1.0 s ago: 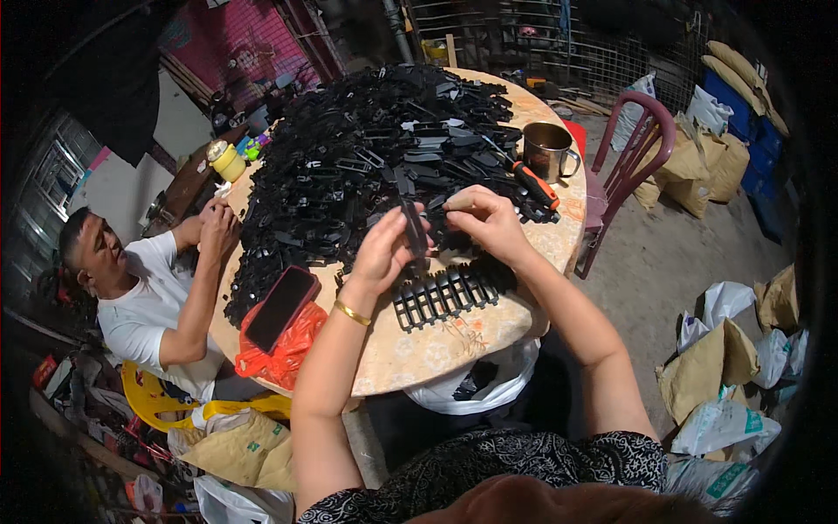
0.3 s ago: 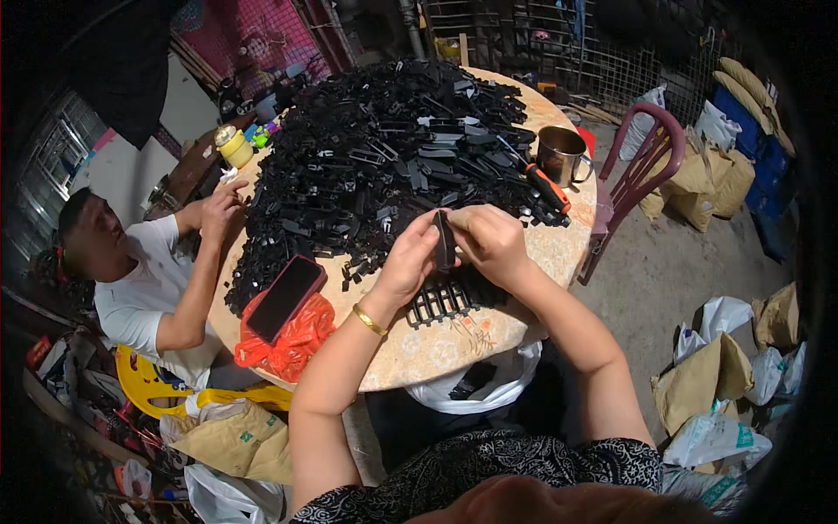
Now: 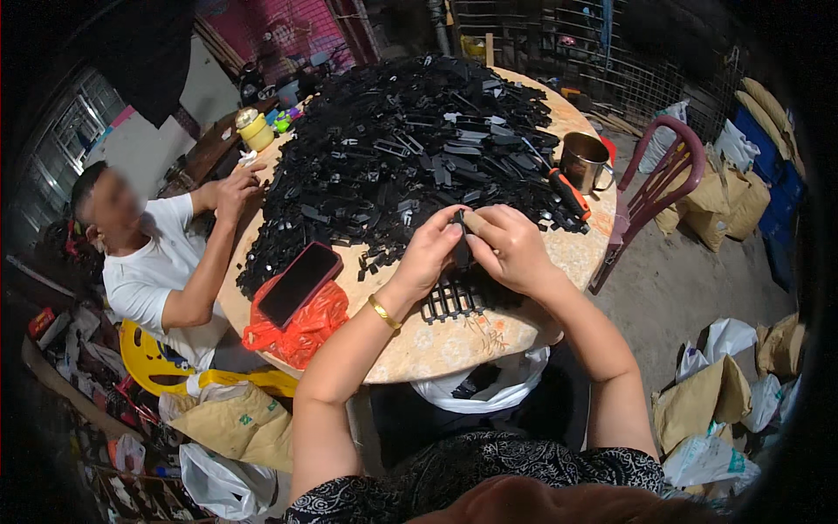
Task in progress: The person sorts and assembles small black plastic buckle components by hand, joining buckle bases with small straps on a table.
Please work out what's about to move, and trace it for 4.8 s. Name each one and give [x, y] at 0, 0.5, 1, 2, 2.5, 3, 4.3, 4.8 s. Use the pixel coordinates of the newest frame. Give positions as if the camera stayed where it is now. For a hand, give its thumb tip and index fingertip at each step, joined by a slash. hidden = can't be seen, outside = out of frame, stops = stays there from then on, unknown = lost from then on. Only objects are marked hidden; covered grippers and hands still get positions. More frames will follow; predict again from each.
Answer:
black plastic buckle: [461, 240] [538, 229] [532, 266] [538, 270] stops
black plastic buckle: hidden hidden hidden [458, 244] [474, 246] [476, 248] [477, 244] [548, 259]
left hand: [457, 224]/[466, 209] [488, 232]/[488, 205] [468, 188]/[481, 172] [455, 223]/[468, 221] [462, 233]/[478, 219] [464, 237]/[477, 221] [466, 242]/[474, 223] [488, 202]/[483, 187]
right hand: [473, 239]/[470, 219] [530, 234]/[536, 207] [531, 256]/[533, 252] [495, 226]/[490, 217] [486, 234]/[486, 223] [490, 241]/[490, 227] [482, 257]/[476, 228] [549, 265]/[550, 251]

